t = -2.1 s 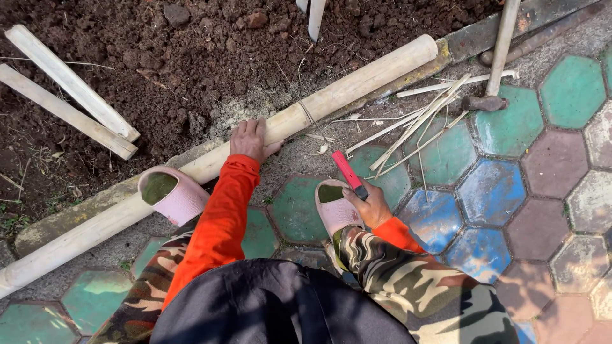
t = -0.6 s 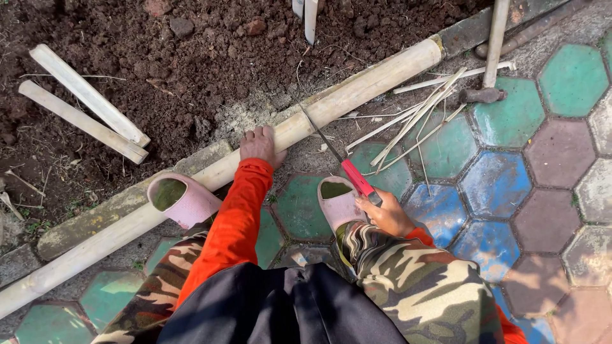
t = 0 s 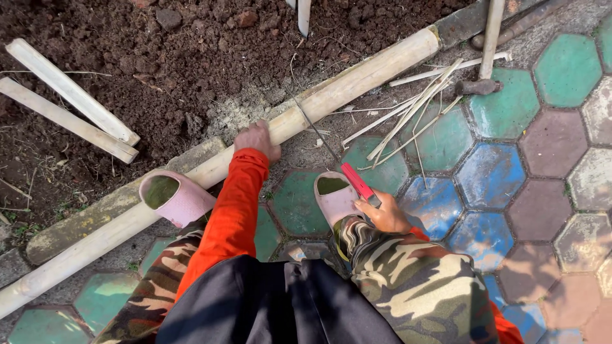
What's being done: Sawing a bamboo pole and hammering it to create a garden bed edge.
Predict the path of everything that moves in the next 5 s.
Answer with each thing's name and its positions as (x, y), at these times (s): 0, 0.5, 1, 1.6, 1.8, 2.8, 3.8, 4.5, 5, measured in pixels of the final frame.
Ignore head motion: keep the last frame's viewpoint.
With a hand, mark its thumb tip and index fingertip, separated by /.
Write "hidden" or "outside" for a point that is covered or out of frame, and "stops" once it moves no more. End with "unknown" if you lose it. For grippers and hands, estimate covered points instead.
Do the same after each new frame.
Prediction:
red-handled hand saw: (341, 162) (345, 166) (347, 163) (334, 152) (311, 114) (310, 121) (315, 127) (309, 121) (316, 129)
right hand: (357, 202)/(357, 195) (364, 207)/(363, 206) (367, 207)/(367, 206) (348, 190)/(347, 181) (329, 163)/(330, 160) (326, 164)/(330, 167) (330, 168)/(335, 171) (324, 163)/(329, 165) (327, 169)/(333, 170)

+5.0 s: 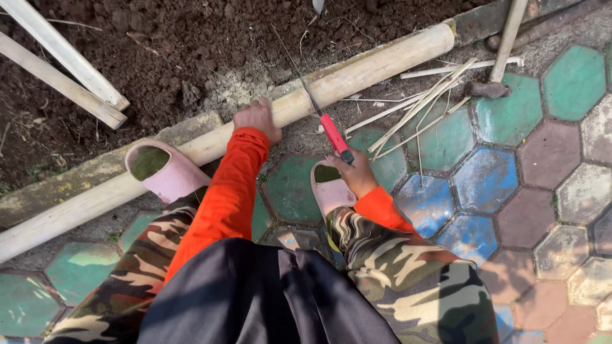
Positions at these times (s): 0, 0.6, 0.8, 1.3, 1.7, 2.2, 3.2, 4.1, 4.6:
red-handled hand saw: (321, 115) (322, 118) (335, 139) (343, 148) (342, 141) (333, 132) (331, 124) (312, 90) (308, 88)
right hand: (330, 158)/(336, 159) (338, 164)/(340, 165) (346, 175)/(348, 175) (356, 191)/(360, 194) (354, 184)/(357, 181) (346, 177)/(351, 177) (347, 172)/(352, 174) (326, 135)/(329, 133) (322, 136)/(325, 139)

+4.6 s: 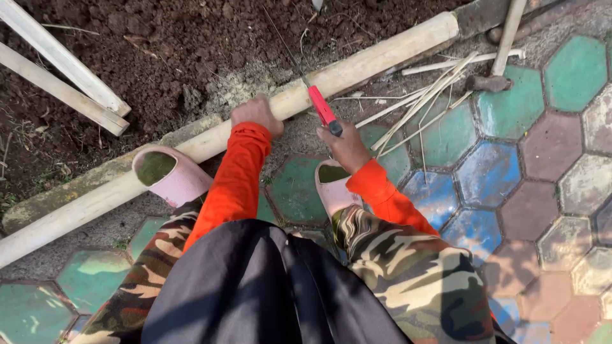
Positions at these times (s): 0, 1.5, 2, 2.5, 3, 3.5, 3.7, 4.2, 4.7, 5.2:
long split bamboo pole: (217, 139) (218, 132) (216, 137) (212, 138) (211, 131) (210, 131) (210, 134) (207, 129) (206, 131) (203, 136)
red-handled hand saw: (310, 87) (331, 124) (331, 127) (335, 135) (336, 134) (337, 138) (309, 94) (327, 123) (329, 131) (332, 126)
left hand: (273, 124)/(258, 109) (270, 120)/(258, 111) (270, 122)/(256, 111) (270, 123)/(258, 110) (264, 118)/(254, 105) (267, 118)/(254, 106) (266, 118)/(255, 105) (264, 115)/(252, 104) (262, 117)/(251, 107) (265, 121)/(251, 103)
right hand: (323, 135)/(325, 138) (343, 170)/(345, 170) (344, 171)/(348, 173) (346, 182)/(347, 179) (349, 179)/(351, 181) (349, 186)/(352, 188) (317, 141)/(322, 145) (342, 171)/(342, 170) stops

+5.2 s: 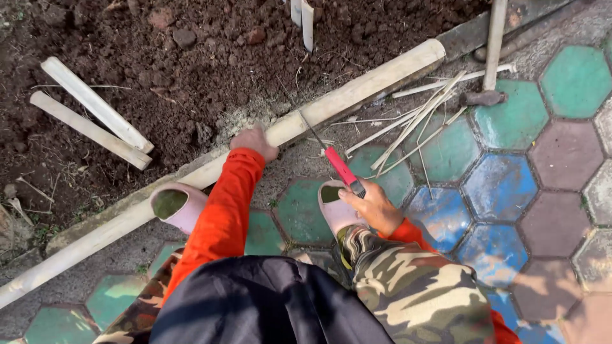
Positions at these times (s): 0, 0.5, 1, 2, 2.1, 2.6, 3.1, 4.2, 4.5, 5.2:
red-handled hand saw: (326, 148) (327, 147) (322, 142) (318, 134) (319, 140) (327, 142) (332, 153) (343, 165) (328, 149) (329, 147)
left hand: (269, 150)/(256, 136) (272, 155)/(259, 134) (276, 146)/(259, 136) (279, 142)/(259, 135) (280, 142)/(259, 136) (275, 147)/(259, 130) (267, 147)/(259, 142) (270, 159)/(257, 139) (278, 156)/(259, 136) (283, 152)/(260, 135)
right hand: (342, 192)/(345, 191) (340, 189)/(342, 189) (333, 183)/(335, 185) (333, 178)/(338, 180) (331, 181)/(333, 175) (341, 184)/(345, 185) (355, 196)/(359, 198) (358, 206)/(357, 199) (342, 187)/(345, 184) (344, 186)/(347, 181)

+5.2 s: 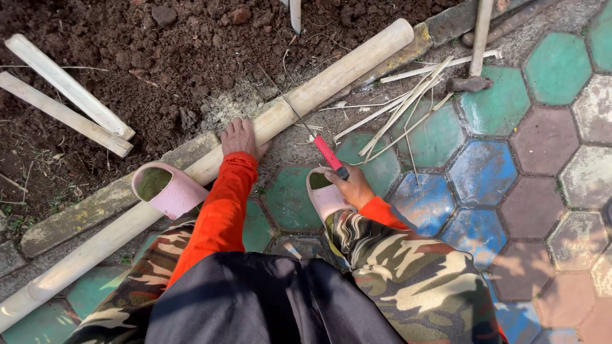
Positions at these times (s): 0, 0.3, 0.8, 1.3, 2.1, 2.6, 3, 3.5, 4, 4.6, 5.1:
long split bamboo pole: (208, 167) (205, 172) (213, 182) (213, 191) (215, 167) (213, 163) (215, 162) (216, 157) (219, 163) (217, 166) (213, 169)
red-handled hand saw: (315, 138) (318, 141) (320, 146) (322, 153) (336, 147) (338, 147) (344, 159) (342, 163) (326, 148) (317, 149) (312, 136)
left hand: (270, 144)/(246, 127) (257, 152)/(246, 130) (267, 151)/(266, 135) (280, 172)/(264, 146) (263, 150)/(257, 130) (262, 149)/(257, 124) (263, 148)/(256, 129) (262, 144)/(255, 129) (259, 136)/(256, 129) (259, 141)/(256, 131) (254, 134)/(253, 128)
right hand: (330, 175)/(333, 171) (334, 178)/(334, 170) (331, 180)/(333, 173) (339, 190)/(339, 182) (350, 188)/(352, 187) (348, 190)/(351, 187) (359, 198)/(358, 195) (358, 205)/(361, 199) (342, 189)/(345, 191) (331, 190)/(335, 193) (327, 176)/(333, 176)

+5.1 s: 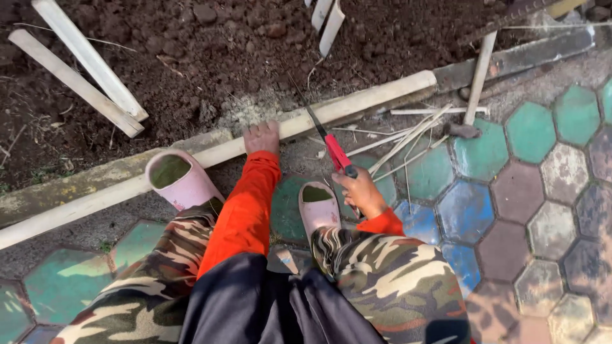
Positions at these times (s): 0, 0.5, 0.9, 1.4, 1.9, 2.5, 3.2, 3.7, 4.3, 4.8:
long split bamboo pole: (217, 154) (215, 150) (215, 156) (219, 149) (218, 156) (222, 149) (221, 142) (221, 143) (227, 139) (223, 138)
red-handled hand saw: (326, 136) (326, 140) (314, 123) (338, 155) (315, 125) (331, 135) (339, 148) (335, 139) (330, 125) (327, 124)
left hand: (264, 127)/(264, 120) (275, 146)/(264, 133) (273, 136)/(263, 131) (272, 136)/(262, 129) (273, 136)/(262, 126) (274, 134)/(262, 125) (272, 133)/(262, 124) (277, 132)/(264, 122) (281, 130)/(269, 118) (281, 129)/(268, 119)
right hand: (334, 175)/(339, 177) (333, 181)/(335, 185) (321, 163)/(324, 163) (348, 193)/(354, 197) (324, 167)/(328, 166) (336, 173)/(337, 172) (349, 191)/(355, 194) (342, 181)/(346, 181) (333, 167)/(335, 169) (330, 166)/(334, 168)

